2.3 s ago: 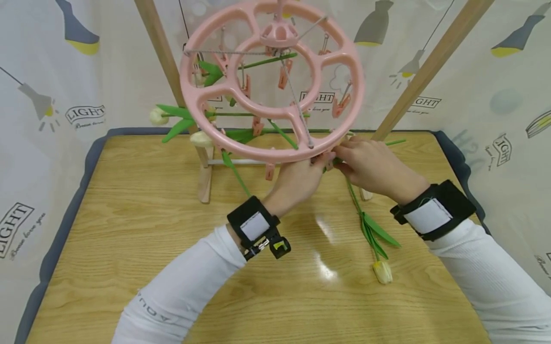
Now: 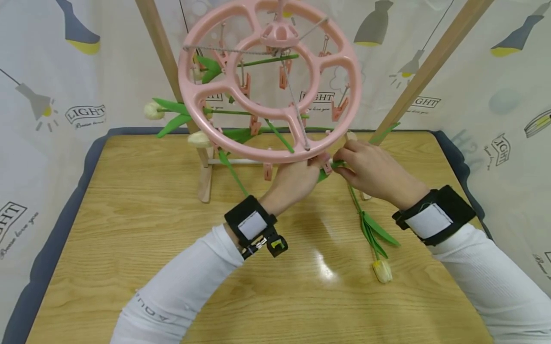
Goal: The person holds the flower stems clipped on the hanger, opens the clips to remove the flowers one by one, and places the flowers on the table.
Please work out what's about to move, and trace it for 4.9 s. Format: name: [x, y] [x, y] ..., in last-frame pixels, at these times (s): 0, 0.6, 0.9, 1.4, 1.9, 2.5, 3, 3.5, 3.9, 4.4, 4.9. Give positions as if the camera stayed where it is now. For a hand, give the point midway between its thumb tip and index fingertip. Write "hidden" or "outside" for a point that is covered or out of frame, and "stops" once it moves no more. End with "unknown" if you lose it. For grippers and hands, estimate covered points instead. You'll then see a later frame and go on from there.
pink tulip: [338, 164] [337, 178] [342, 181] [351, 180] [354, 183] [372, 198] [355, 233] [344, 232] [340, 232] [342, 220] [343, 214]
right hand: [333, 167] [336, 177] [339, 180] [345, 177] [348, 171] [362, 192] [345, 221] [335, 223] [333, 222] [335, 210] [336, 202]

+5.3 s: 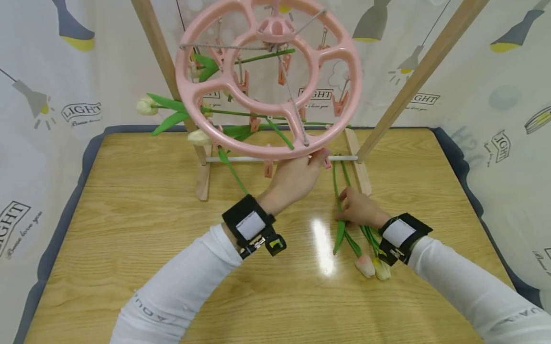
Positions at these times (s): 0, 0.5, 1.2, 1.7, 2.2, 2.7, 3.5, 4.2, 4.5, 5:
pink round clip hanger: [269, 75] [269, 75] [272, 73] [278, 71] [287, 69] [287, 68] stops
left hand: [327, 152] [328, 146] [329, 150] [332, 146] [326, 155] [302, 182] [242, 156] [251, 144] [261, 143] [263, 143]
right hand: [336, 205] [339, 207] [339, 208] [339, 207] [339, 206] [339, 193] [332, 175] [322, 169] [315, 172] [303, 181]

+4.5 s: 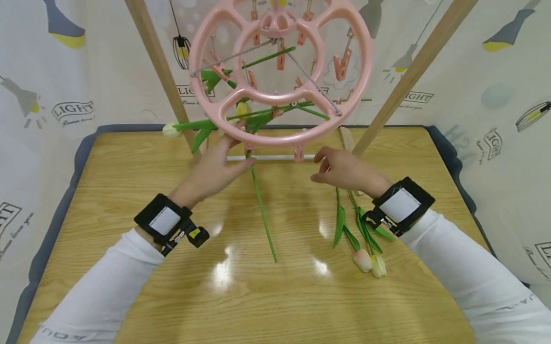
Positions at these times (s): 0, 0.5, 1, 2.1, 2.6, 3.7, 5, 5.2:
pink round clip hanger: [281, 63] [280, 63] [280, 63] [280, 64] [279, 66] [278, 68] [267, 67] [267, 67]
yellow tulip: [254, 174] [254, 174] [254, 174] [254, 174] [284, 175] [289, 173] [283, 172] [282, 173]
left hand: [256, 142] [258, 141] [259, 154] [260, 161] [275, 169] [284, 163] [277, 162] [276, 154]
right hand: [311, 171] [298, 180] [290, 177] [284, 160] [271, 179] [277, 176] stops

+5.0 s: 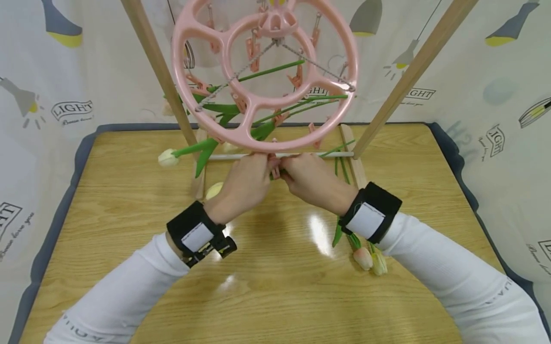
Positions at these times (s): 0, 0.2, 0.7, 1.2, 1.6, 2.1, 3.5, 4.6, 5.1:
yellow tulip: [282, 172] [282, 173] [281, 173] [282, 172] [285, 177] [288, 189] [311, 199] [326, 200] [326, 207]
right hand: [279, 170] [278, 173] [282, 174] [282, 174] [283, 178] [293, 185] [310, 200] [319, 189] [321, 202]

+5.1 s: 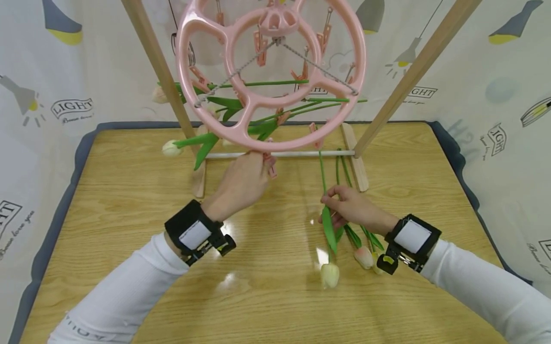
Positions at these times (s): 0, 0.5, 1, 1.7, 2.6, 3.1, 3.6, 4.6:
yellow tulip: [326, 206] [323, 225] [329, 227] [330, 210] stops
right hand: [322, 201] [318, 219] [324, 221] [325, 205] [326, 204] [327, 203] [327, 178] [314, 132]

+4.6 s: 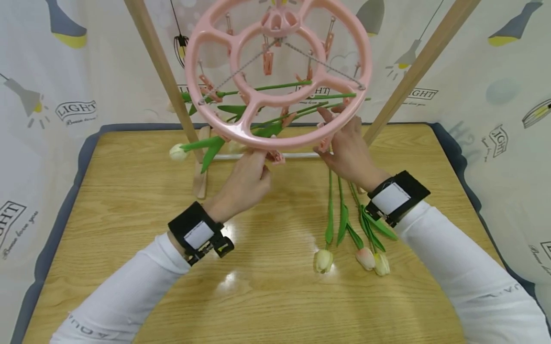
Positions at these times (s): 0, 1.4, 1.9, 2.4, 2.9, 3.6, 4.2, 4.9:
pink round clip hanger: [278, 65] [278, 69] [275, 72] [274, 72] [276, 74] [274, 76] [270, 76] [276, 79]
white tulip: [289, 118] [293, 137] [291, 138] [291, 137] [291, 144] [288, 142] [292, 135] [290, 144]
left hand: [273, 155] [273, 142] [273, 138] [280, 127] [285, 127] [283, 132] [280, 128] [286, 136]
right hand: [315, 133] [294, 145] [292, 147] [292, 145] [298, 147] [293, 145] [286, 140] [290, 142]

